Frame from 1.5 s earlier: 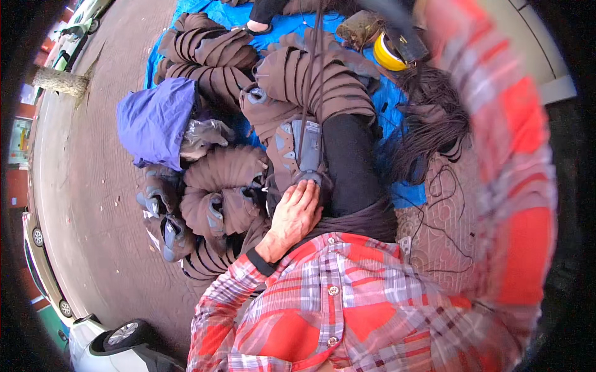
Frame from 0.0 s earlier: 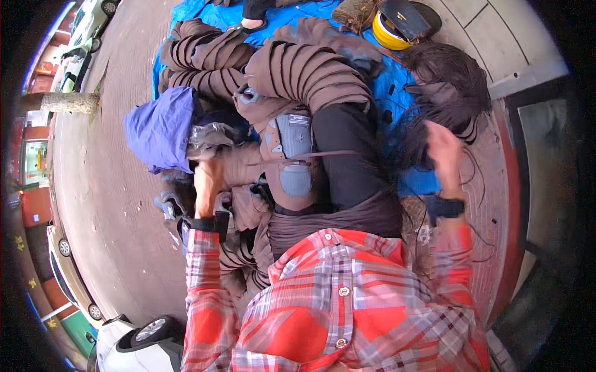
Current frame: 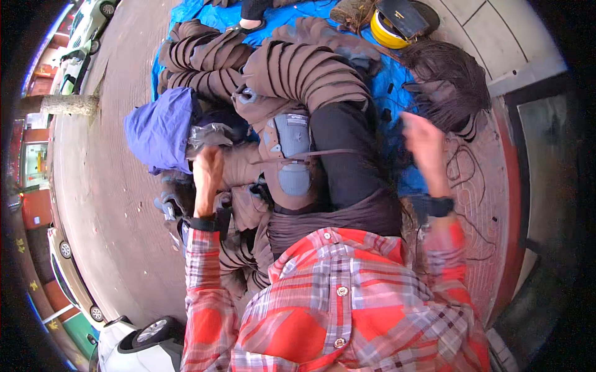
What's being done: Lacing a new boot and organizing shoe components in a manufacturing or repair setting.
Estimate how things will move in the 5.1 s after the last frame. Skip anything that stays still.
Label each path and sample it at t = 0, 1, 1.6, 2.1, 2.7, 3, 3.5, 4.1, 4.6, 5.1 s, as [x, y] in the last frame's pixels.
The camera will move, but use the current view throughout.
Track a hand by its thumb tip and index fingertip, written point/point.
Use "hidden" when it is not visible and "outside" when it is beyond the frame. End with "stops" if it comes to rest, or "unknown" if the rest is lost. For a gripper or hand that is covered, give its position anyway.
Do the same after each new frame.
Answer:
dark brown shoelace: [312, 154] [314, 151] [316, 146] [293, 160] [242, 151] [231, 137] [266, 151] [291, 155] [285, 161] [291, 150]
left hand: [233, 150]/[235, 154] [305, 151]/[312, 155] [295, 139]/[298, 137] [272, 162]/[271, 163] [118, 148]/[117, 148] [113, 114]/[114, 113] [191, 116]/[203, 114] [274, 162]/[280, 163] [277, 156]/[278, 151] [283, 152]/[279, 148]
right hand: [417, 131]/[410, 121] [322, 162]/[322, 156] [325, 158]/[323, 146] [319, 155]/[323, 149] [316, 160]/[315, 150] [283, 152]/[289, 147] [278, 186]/[272, 158] [314, 163]/[310, 158] [293, 175]/[293, 170] [295, 149]/[290, 142]

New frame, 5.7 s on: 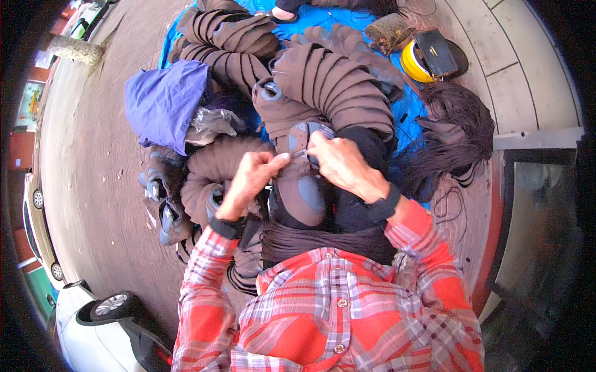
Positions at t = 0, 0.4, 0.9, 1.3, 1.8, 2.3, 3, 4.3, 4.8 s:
dark brown shoelace: [298, 154] [304, 159] [311, 152] [343, 148] [351, 150] [390, 177] [320, 164] [316, 161] [309, 161]
left hand: [284, 159]/[278, 169] [249, 151]/[242, 124] [294, 155]/[252, 118] [290, 170]/[288, 167] [300, 149]/[310, 140] [320, 157]/[308, 146] [311, 159]/[312, 152] [309, 134]/[312, 130] [285, 144]/[289, 149]
right hand: [324, 149]/[322, 142] [377, 109]/[370, 112] [383, 123]/[378, 122] [445, 143]/[441, 141] [491, 145]/[487, 142] [513, 178]/[504, 170] [332, 160]/[331, 157] [330, 166]/[335, 160] [331, 172]/[340, 165]

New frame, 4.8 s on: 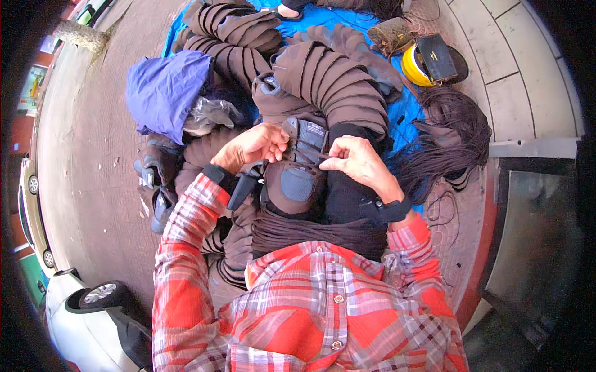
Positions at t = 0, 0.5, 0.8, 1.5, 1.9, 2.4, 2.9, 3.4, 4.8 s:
brown and grey boot upper: [295, 167] [299, 164] [299, 164] [306, 167] [305, 166] [309, 165] [308, 165] [304, 164] [301, 163]
dark brown shoelace: [304, 154] [285, 121] [315, 103] [317, 152] [349, 152] [318, 150] [317, 149] [310, 148] [299, 136]
left hand: [281, 137]/[285, 142] [163, 48]/[163, 50] [234, 8]/[245, 12] [310, 124]/[301, 126] [310, 123]/[305, 121] [318, 122]/[312, 122] [316, 121]/[311, 121] [298, 127]/[299, 116] [238, 120]/[244, 105]
right hand: [325, 166]/[334, 160] [315, 128]/[314, 131] [276, 34]/[268, 45] [341, 141]/[335, 131] [436, 137]/[434, 129] [331, 143]/[331, 141] [326, 147]/[326, 145] [328, 147]/[324, 130] [346, 141]/[345, 136]

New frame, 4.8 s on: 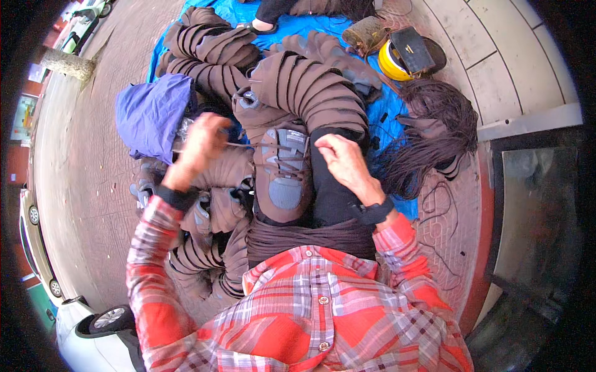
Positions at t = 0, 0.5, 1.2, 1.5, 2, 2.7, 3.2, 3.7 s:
dark brown shoelace: [279, 149] [292, 159] [281, 149] [244, 148] [269, 167] [281, 151] [277, 152] [279, 137]
left hand: [220, 139]/[224, 124] [288, 153]/[287, 146] [257, 146]/[255, 148] [175, 148]/[175, 147] [198, 127]/[204, 125] [264, 147]/[263, 149] [267, 145]/[264, 150] [244, 137]/[254, 136]
right hand: [325, 148]/[323, 143] [304, 156]/[304, 153] [303, 144]/[307, 141] [278, 144]/[278, 146] [222, 199]/[233, 198] [282, 145]/[280, 143] [280, 144]/[277, 144] [320, 132]/[320, 124]

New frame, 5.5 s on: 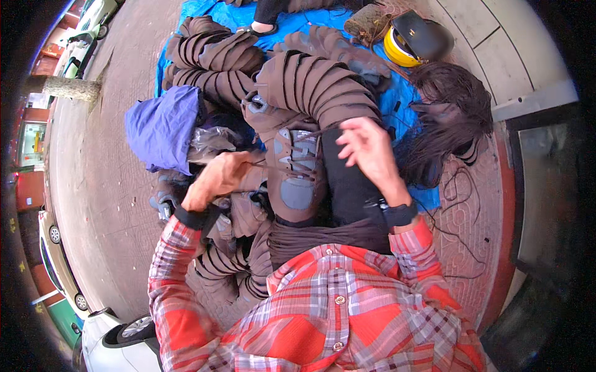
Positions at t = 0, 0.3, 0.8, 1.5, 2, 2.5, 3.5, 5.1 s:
brown and grey boot upper: [296, 173] [300, 201] [295, 188] [294, 183] [296, 181] [310, 180] [317, 183] [300, 183]
dark brown shoelace: [284, 168] [240, 198] [216, 210] [294, 174] [293, 173] [309, 168] [314, 167] [335, 164]
left hand: [247, 166]/[249, 164] [181, 198]/[183, 195] [155, 199]/[157, 201] [281, 178]/[281, 176] [282, 176]/[279, 175] [302, 177]/[304, 178] [312, 171]/[312, 177] [273, 179]/[270, 171]
right hand: [353, 130]/[349, 121] [262, 183]/[272, 186] [269, 230]/[279, 228] [302, 179]/[302, 172] [305, 179]/[298, 169] [325, 182]/[311, 169] [318, 172]/[316, 170] [479, 141]/[477, 137]

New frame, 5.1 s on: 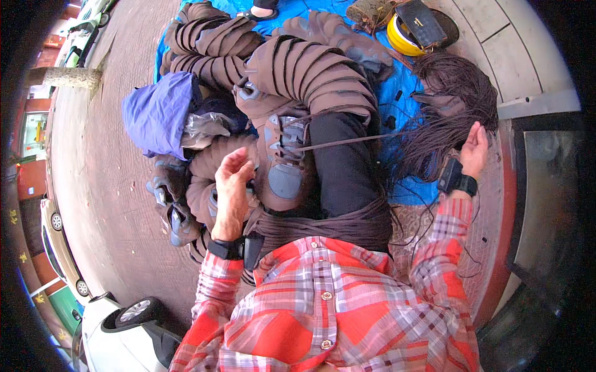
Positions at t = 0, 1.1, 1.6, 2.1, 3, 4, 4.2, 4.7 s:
dark brown shoelace: [326, 144] [300, 133] [305, 148] [303, 148] [274, 144] [262, 141] [254, 136] [279, 152]
left hand: [256, 158]/[254, 150] [283, 161]/[281, 152] [293, 161]/[300, 153] [293, 152]/[300, 152] [237, 147]/[240, 149] [120, 132]/[120, 132] [112, 113]/[115, 108] [251, 141]/[257, 138]
right hand: [478, 126]/[477, 121] [319, 140]/[312, 131] [316, 156]/[316, 153] [313, 154]/[312, 136] [300, 157]/[305, 150] [306, 139]/[308, 140] [285, 137]/[285, 139] [288, 146]/[287, 137]

